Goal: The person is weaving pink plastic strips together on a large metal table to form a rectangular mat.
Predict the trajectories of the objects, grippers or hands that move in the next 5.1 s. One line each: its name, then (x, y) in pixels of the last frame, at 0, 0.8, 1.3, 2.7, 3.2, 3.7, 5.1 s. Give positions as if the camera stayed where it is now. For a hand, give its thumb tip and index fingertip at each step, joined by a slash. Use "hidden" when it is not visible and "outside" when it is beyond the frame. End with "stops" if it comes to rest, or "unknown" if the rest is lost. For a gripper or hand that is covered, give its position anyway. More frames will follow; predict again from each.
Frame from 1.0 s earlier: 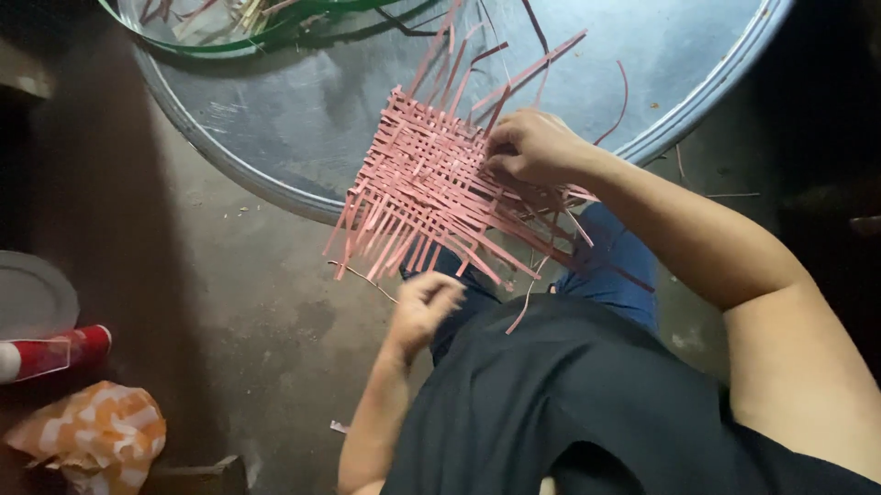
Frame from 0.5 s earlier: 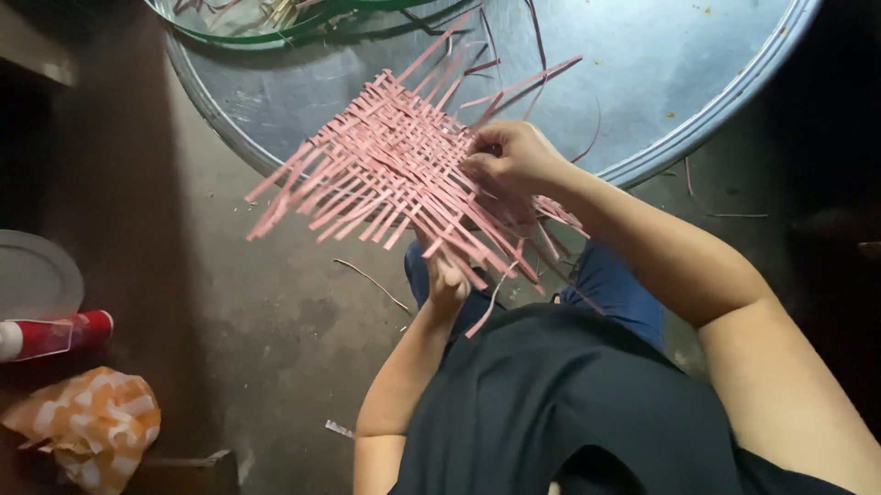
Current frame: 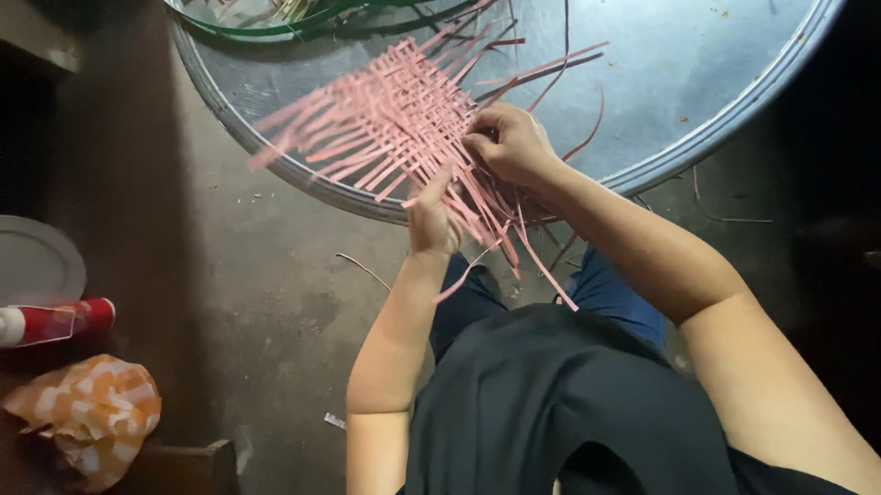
pink woven strip mat: (413, 117) (422, 83) (426, 77) (434, 82) (437, 81) (452, 101) (448, 81)
left hand: (453, 155)/(447, 142) (455, 136)/(445, 140) (456, 131)/(456, 124) (458, 140)/(465, 137) (464, 142)/(472, 137) (420, 208)/(429, 215) (397, 116)/(397, 116)
right hand: (465, 138)/(464, 134) (478, 121)/(480, 121) (476, 117)/(486, 120) (494, 126)/(502, 132) (479, 129)/(482, 128) (479, 143)/(495, 140) (489, 144)/(492, 120)

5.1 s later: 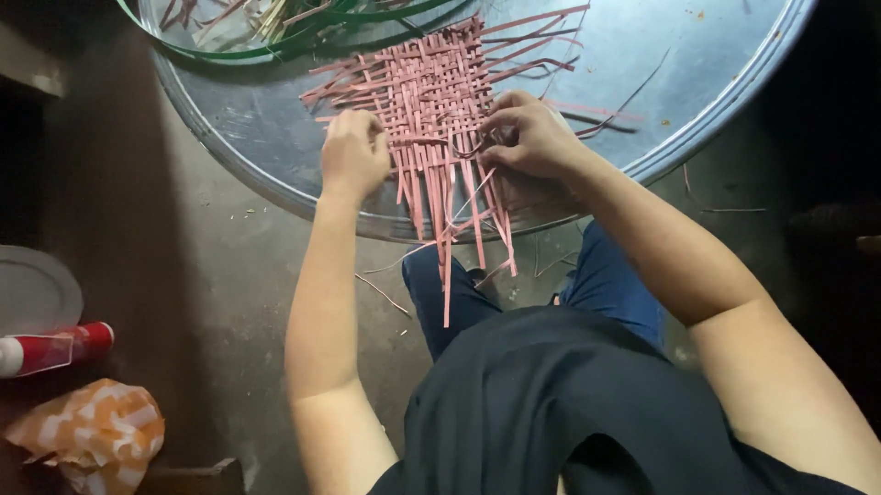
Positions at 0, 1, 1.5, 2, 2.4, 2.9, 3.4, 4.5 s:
left hand: (383, 135)/(384, 135) (443, 138)/(433, 127) (433, 139)/(426, 132) (441, 143)/(432, 134) (441, 138)/(430, 142) (431, 140)/(422, 138) (426, 137)/(438, 135) (400, 148)/(411, 127)
right hand: (476, 160)/(479, 135) (468, 151)/(464, 143) (466, 143)/(468, 138) (473, 126)/(469, 123) (481, 136)/(476, 126) (479, 139)/(476, 133) (464, 151)/(462, 141) (445, 125)/(425, 116)

